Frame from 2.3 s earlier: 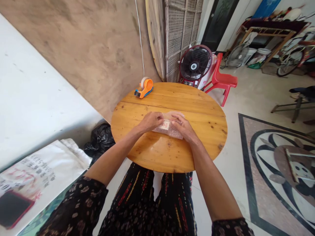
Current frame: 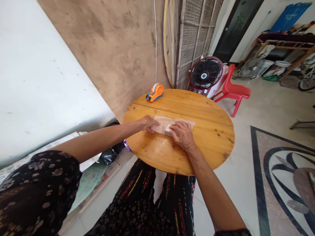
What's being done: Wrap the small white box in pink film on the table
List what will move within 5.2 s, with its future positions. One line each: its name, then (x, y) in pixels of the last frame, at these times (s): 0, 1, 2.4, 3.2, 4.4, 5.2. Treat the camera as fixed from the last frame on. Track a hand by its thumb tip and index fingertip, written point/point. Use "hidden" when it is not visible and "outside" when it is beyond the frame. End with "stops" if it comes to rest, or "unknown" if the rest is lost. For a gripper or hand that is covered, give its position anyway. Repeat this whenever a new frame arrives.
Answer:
pink bubble wrap film: (169, 127) (170, 126) (172, 124) (172, 124) (177, 129) (178, 130)
left hand: (161, 125)/(160, 124) (164, 123)/(163, 122) (170, 123)/(169, 123) (167, 129)/(170, 133) (168, 129)/(168, 132) (168, 130)/(175, 130)
right hand: (171, 131)/(170, 129) (171, 130)/(169, 128) (170, 131)/(168, 129) (172, 131)/(172, 125) (182, 130)/(184, 132) (183, 130)/(185, 133)

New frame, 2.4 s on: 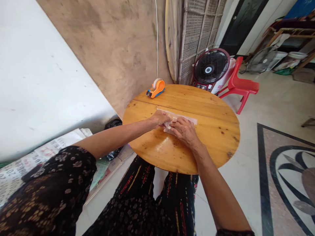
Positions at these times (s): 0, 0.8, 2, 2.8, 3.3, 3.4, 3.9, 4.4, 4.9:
pink bubble wrap film: (173, 122) (174, 122) (179, 127) (180, 128) (180, 127) (181, 127) (177, 125) (174, 123) (173, 122)
left hand: (171, 121)/(170, 121) (168, 127)/(171, 131) (169, 127)/(169, 130) (169, 128)/(176, 127) (171, 130)/(176, 132) (171, 130)/(177, 132) (170, 128)/(177, 124) (168, 127)/(173, 126) (168, 126)/(174, 123)
right hand: (171, 129)/(169, 126) (173, 129)/(173, 122) (183, 128)/(186, 130) (184, 128)/(187, 131) (184, 129)/(190, 135) (185, 128)/(189, 134) (180, 123)/(181, 127) (174, 121)/(175, 124) (174, 125)/(172, 127)

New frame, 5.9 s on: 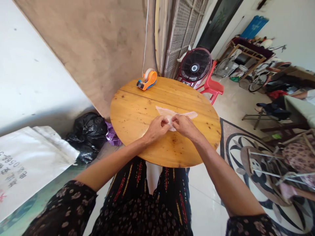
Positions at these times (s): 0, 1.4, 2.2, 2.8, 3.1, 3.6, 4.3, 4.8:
pink bubble wrap film: (172, 119) (173, 118) (174, 124) (172, 120) stops
left hand: (167, 126)/(167, 124) (171, 124)/(169, 126) (171, 116)/(173, 112) (173, 106)/(173, 103) (171, 111)/(170, 110) (170, 108)/(168, 109) (170, 111)/(171, 113) (171, 119)/(174, 116)
right hand: (175, 123)/(171, 122) (174, 127)/(169, 122) (173, 134)/(170, 129) stops

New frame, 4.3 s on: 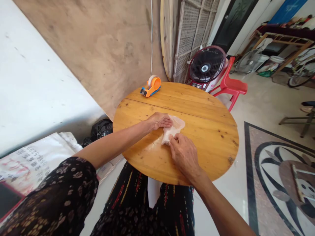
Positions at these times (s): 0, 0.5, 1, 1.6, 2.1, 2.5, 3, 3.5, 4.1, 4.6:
left hand: (170, 117)/(172, 120) (171, 126)/(175, 123) (172, 131)/(173, 126) (171, 132)/(172, 125) (170, 135)/(173, 125) (170, 135)/(178, 126) (172, 135)/(178, 125) (172, 136)/(179, 125) (172, 136)/(177, 125) (170, 135)/(175, 133)
right hand: (171, 142)/(170, 139) (172, 142)/(170, 138) (172, 142)/(171, 140) (173, 144)/(170, 139) (184, 130)/(186, 123) (179, 118)/(180, 120) (179, 111)/(177, 111) unknown

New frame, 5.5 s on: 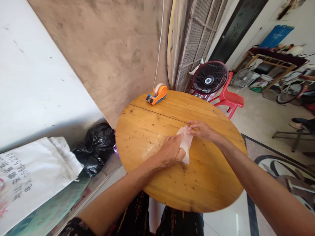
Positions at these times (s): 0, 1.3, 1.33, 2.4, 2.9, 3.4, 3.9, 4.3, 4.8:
left hand: (181, 150)/(186, 140) (180, 150)/(185, 146) (180, 150)/(185, 146) (181, 150)/(186, 148) (184, 150)/(190, 150) (183, 152)/(187, 149) (184, 150)/(189, 148) stops
right hand: (187, 133)/(188, 133) (185, 135)/(188, 134) (185, 135)/(188, 134) (185, 127)/(185, 128) (189, 128)/(190, 129) (189, 128)/(190, 129) (188, 130)/(188, 130) stops

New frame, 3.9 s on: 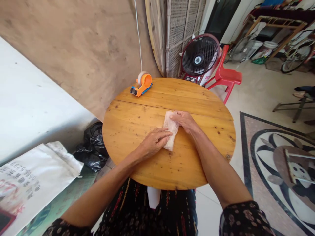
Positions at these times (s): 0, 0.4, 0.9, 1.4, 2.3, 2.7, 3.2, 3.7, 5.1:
pink bubble wrap film: (170, 129) (171, 131) (171, 130) (170, 131) (167, 138) (164, 140) (165, 141) (161, 142) (167, 145)
left hand: (168, 138)/(174, 135) (167, 138)/(173, 135) (169, 137)/(174, 137) (168, 137)/(173, 134) (164, 135)/(165, 136) (161, 154)/(167, 145) (163, 145)/(167, 143) (162, 144)/(163, 142) (161, 145)/(165, 145)
right hand: (171, 118)/(173, 117) (171, 118)/(175, 119) (170, 117)/(175, 118) (167, 120)/(172, 119) (166, 134)/(170, 136) (165, 135)/(168, 136) (165, 139)/(167, 140) (162, 144)/(160, 142) (171, 150)/(166, 148)

